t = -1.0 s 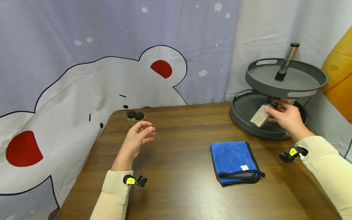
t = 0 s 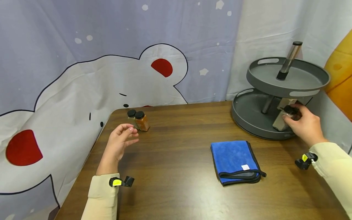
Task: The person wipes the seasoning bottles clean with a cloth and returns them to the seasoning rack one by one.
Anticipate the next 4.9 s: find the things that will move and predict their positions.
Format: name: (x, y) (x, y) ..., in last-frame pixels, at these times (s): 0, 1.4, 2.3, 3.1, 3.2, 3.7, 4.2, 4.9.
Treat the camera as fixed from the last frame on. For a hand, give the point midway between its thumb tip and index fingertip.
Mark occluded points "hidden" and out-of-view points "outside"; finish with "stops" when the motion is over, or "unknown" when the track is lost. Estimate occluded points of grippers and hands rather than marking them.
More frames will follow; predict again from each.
orange seasoning jar with black lid: (142, 121) (142, 121) (142, 121) (145, 120) (145, 120) (149, 120) (159, 123) (182, 141)
left hand: (134, 127) (131, 128) (132, 113) (145, 117) (145, 117) (149, 116) (159, 118) (181, 137)
right hand: (286, 111) (285, 115) (247, 134) (240, 143) (240, 143) (240, 145) (239, 146) (234, 148)

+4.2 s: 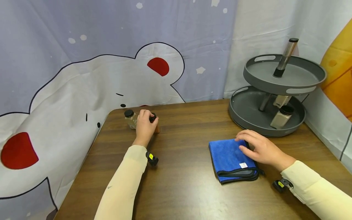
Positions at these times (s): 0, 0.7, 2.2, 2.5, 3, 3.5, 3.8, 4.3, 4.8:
orange seasoning jar with black lid: (155, 123) (178, 140) (186, 149) (186, 149) (189, 146) stops
blue cloth with black trim: (233, 160) (233, 160) (227, 152) (220, 141) (204, 134) (203, 138) stops
left hand: (156, 118) (178, 136) (189, 140) (189, 141) (192, 139) stops
right hand: (236, 144) (232, 147) (225, 153) (220, 136) (205, 130) (201, 136) stops

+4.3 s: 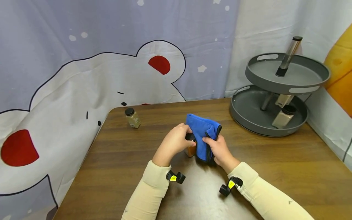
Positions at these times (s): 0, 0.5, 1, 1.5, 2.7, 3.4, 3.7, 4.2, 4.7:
blue cloth with black trim: (204, 136) (204, 136) (204, 138) (204, 135) (204, 132) (202, 136) (202, 137) (221, 120) (222, 120)
right hand: (202, 135) (202, 136) (202, 137) (202, 135) (203, 135) (202, 136) (202, 137) (222, 121) (224, 120)

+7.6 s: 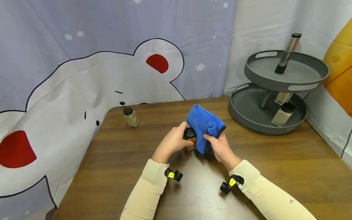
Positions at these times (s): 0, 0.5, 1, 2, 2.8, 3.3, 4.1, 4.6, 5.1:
blue cloth with black trim: (205, 127) (204, 131) (204, 133) (205, 127) (206, 129) (217, 118) stops
left hand: (191, 136) (191, 137) (191, 137) (191, 137) (191, 137) (193, 133) (194, 135) (194, 132) (195, 130)
right hand: (204, 131) (204, 133) (204, 133) (204, 132) (205, 131) (217, 120) stops

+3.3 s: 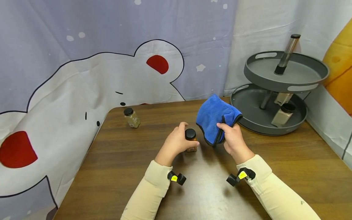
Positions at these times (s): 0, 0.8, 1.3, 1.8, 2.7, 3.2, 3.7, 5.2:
blue cloth with black trim: (217, 119) (216, 120) (216, 120) (217, 120) (208, 128) (207, 129) (207, 130) (210, 123)
right hand: (217, 120) (216, 121) (216, 121) (217, 121) (208, 131) (206, 132) (207, 132) (208, 129)

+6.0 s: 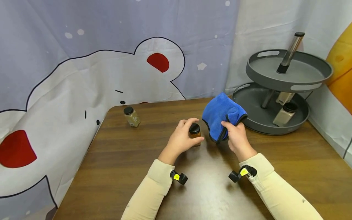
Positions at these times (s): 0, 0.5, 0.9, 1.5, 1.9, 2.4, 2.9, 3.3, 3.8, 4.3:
blue cloth with black trim: (223, 117) (223, 117) (223, 116) (222, 117) (213, 121) (211, 122) (212, 121) (211, 125) (210, 129) (224, 117)
right hand: (222, 118) (222, 118) (222, 119) (222, 119) (213, 126) (210, 129) (211, 128) (210, 130) (210, 134) (223, 119)

